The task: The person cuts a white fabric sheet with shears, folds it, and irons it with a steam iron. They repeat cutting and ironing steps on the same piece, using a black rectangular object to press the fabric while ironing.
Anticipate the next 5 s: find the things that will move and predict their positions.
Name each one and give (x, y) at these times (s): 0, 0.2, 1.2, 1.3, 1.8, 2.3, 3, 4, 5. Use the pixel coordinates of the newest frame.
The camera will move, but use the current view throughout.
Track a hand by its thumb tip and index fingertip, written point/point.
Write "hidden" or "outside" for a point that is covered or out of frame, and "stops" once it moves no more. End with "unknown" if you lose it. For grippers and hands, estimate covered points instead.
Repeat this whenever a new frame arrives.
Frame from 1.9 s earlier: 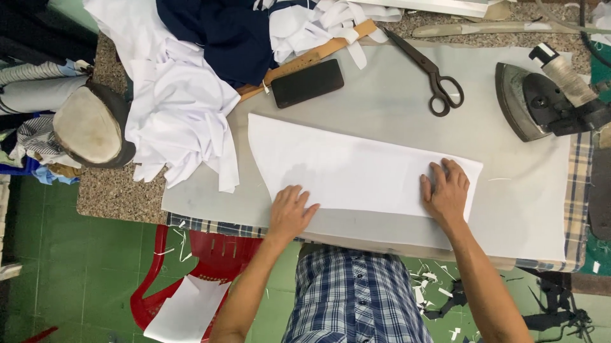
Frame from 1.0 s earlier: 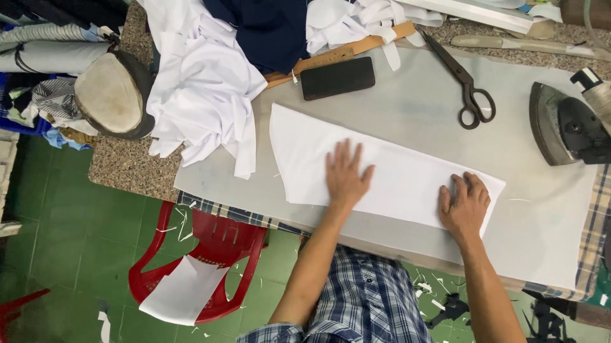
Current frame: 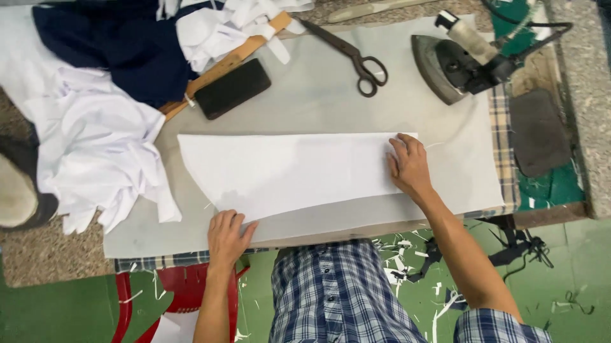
steam iron: (458, 65) (458, 65) (458, 65) (458, 65) (458, 65) (458, 65) (447, 68) (380, 151) (200, 140)
left hand: (256, 224)/(243, 217) (258, 220)/(246, 212) (311, 202)/(298, 196) (302, 198)/(288, 196) (277, 199)/(259, 205) (288, 178)/(268, 158) (387, 200)/(371, 191) (307, 178)/(294, 155) (169, 178)/(149, 173)
right hand: (391, 154)/(391, 142) (414, 160)/(403, 157) (364, 180)/(362, 164) (359, 181)/(361, 163) (358, 182)/(361, 162) (354, 176)/(357, 160) (476, 77)/(471, 58) (368, 158)/(381, 135) (163, 141)/(182, 129)

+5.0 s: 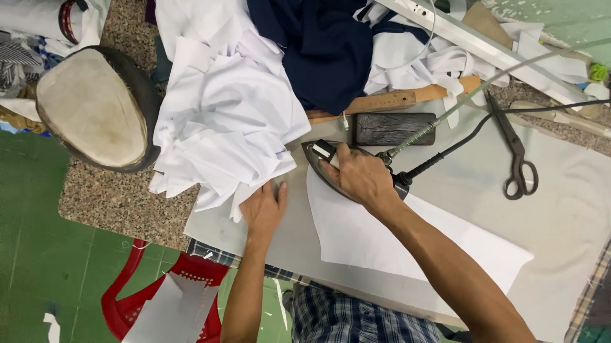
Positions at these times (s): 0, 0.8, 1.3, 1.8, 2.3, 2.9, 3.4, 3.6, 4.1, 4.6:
steam iron: (346, 171) (437, 224) (444, 229) (443, 231) (461, 241) (500, 263) (509, 264) (508, 267) (516, 267) (573, 273)
black rectangular pressing block: (394, 129) (394, 129) (394, 129) (394, 129) (428, 137) (483, 161) (483, 161) (459, 154) (453, 202) (490, 246)
large dark tailor's shears: (516, 148) (516, 148) (516, 148) (516, 148) (516, 148) (513, 153) (520, 129) stops
thin white cord: (430, 34) (430, 34) (367, 53) outside outside outside outside outside outside hidden
left hand: (286, 186)/(267, 170) (355, 153)/(357, 153) (388, 8)/(391, 7) outside (407, 145)/(418, 114) (491, 208)/(514, 188) (459, 155)/(480, 125) (401, 153)/(423, 117) (410, 208)/(436, 188) (478, 260)/(496, 241)
right hand: (325, 166)/(346, 160) (437, 207)/(451, 218) (445, 212)/(457, 216) (442, 210)/(455, 221) (474, 226)/(479, 237) (521, 252)/(524, 263) (529, 252)/(533, 264) (529, 254)/(535, 265) (539, 253)/(540, 265) (595, 261)/(599, 267)

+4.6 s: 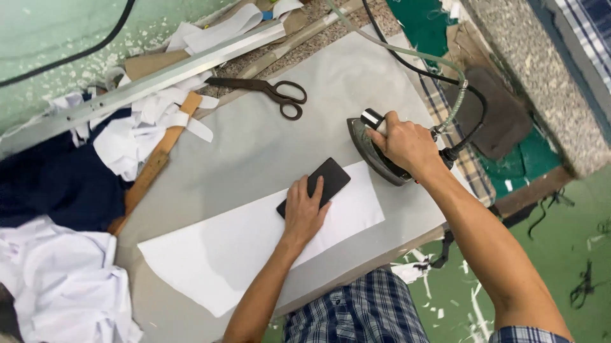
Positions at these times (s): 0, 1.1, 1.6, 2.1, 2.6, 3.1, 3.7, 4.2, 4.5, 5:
steam iron: (390, 149) (400, 124) (286, 197) (198, 223) (149, 237) (149, 239) (148, 242) (142, 243) (151, 239) (209, 217)
black rectangular pressing block: (314, 189) (377, 184) (389, 193) stops
left hand: (328, 202)/(321, 178) (386, 205)/(360, 183) (244, 227)/(220, 216) (178, 238)/(161, 232) (121, 271)/(102, 267) (186, 287)/(159, 296) (188, 302)/(163, 314) (189, 301)/(165, 314) (188, 302)/(163, 315) (308, 241)/(297, 231)
right hand: (369, 135)/(390, 130) (382, 111)/(388, 93) (276, 210)/(265, 188) (188, 238)/(195, 218) (134, 251)/(143, 229) (127, 256)/(135, 234) (124, 261)/(135, 237) (120, 260)/(127, 237) (125, 256)/(135, 233) (183, 233)/(195, 211)

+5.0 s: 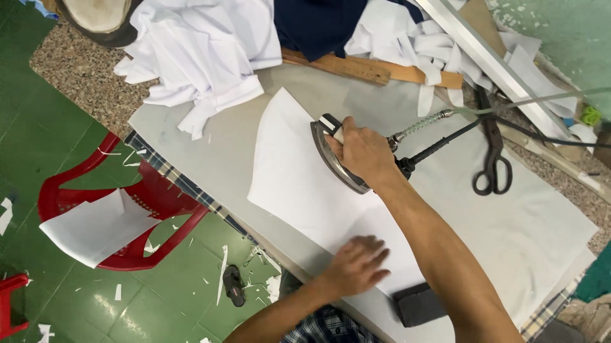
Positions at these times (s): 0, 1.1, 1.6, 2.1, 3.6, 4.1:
steam iron: (353, 154) (318, 129) (316, 132) (409, 248) (454, 282) (478, 290)
black rectangular pressing block: (423, 304) (243, 228) (243, 126) (347, 180) (385, 211) (407, 232)
left hand: (390, 272)/(388, 253) (225, 245)/(245, 214) (232, 143)/(242, 110) (340, 197)/(364, 193) (373, 227)/(399, 222) (396, 248)/(418, 243)
right hand: (328, 137)/(351, 136) (287, 113)/(312, 105) (294, 101)/(314, 113) (420, 222)/(421, 241) (460, 265)/(473, 282) (481, 276)/(496, 287)

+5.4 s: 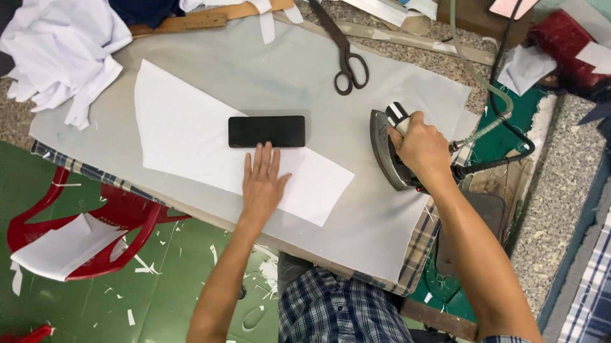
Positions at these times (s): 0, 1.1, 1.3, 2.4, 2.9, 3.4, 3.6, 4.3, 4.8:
steam iron: (406, 150) (379, 156) (335, 160) (125, 87) (120, 102) (112, 146) (114, 149) (113, 150) (169, 155)
black rectangular pressing block: (266, 131) (263, 132) (245, 116) (74, 116) (74, 120) (74, 138) (77, 138) (75, 138) (114, 137)
left hand: (290, 173)/(279, 149) (286, 169)/(285, 140) (244, 130)/(261, 118) (99, 130)/(76, 113) (99, 132)/(80, 115) (96, 152)/(79, 134) (99, 153)/(82, 136) (97, 153)/(80, 135) (131, 152)/(115, 132)
right hand: (391, 131)/(412, 128) (370, 136)/(395, 132) (330, 150)/(354, 139) (111, 82)/(134, 78) (104, 86)/(132, 86) (102, 129)/(130, 131) (104, 134)/(132, 136) (99, 136)/(128, 137) (146, 173)/(163, 158)

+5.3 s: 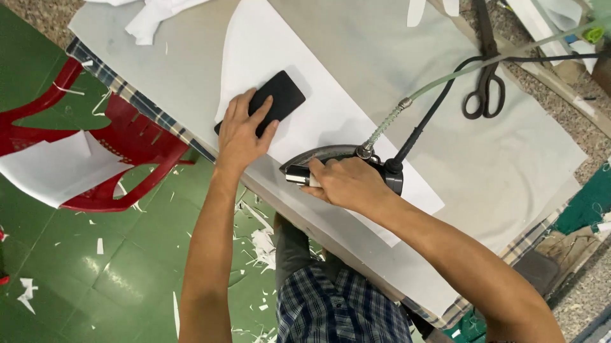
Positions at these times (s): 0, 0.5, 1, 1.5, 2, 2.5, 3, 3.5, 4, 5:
steam iron: (342, 171) (363, 192) (402, 221) (434, 249) (518, 310) (576, 323) (587, 315) stops
black rectangular pressing block: (263, 107) (265, 107) (268, 107) (270, 108) (280, 112) (423, 211) (418, 109) (429, 94) stops
large dark tailor's shears: (488, 57) (488, 57) (488, 57) (488, 57) (488, 57) (488, 57) (488, 57) (486, 61) (503, 205) (385, 287)
left hand: (276, 119)/(273, 98) (275, 119)/(272, 98) (277, 121)/(273, 99) (277, 123)/(272, 99) (283, 130)/(277, 103) (408, 225)/(425, 208) (406, 125)/(431, 111) (381, 207)/(375, 174) (372, 212)/(369, 179) (379, 234)/(389, 234)
right hand: (309, 189)/(318, 171) (326, 202)/(336, 184) (360, 227)/(373, 212) (393, 251)/(406, 237) (497, 294)/(505, 299) (584, 300)/(584, 308) (501, 279)/(552, 265) (464, 110)/(486, 74) (452, 230)/(474, 223) (362, 313)/(340, 290)

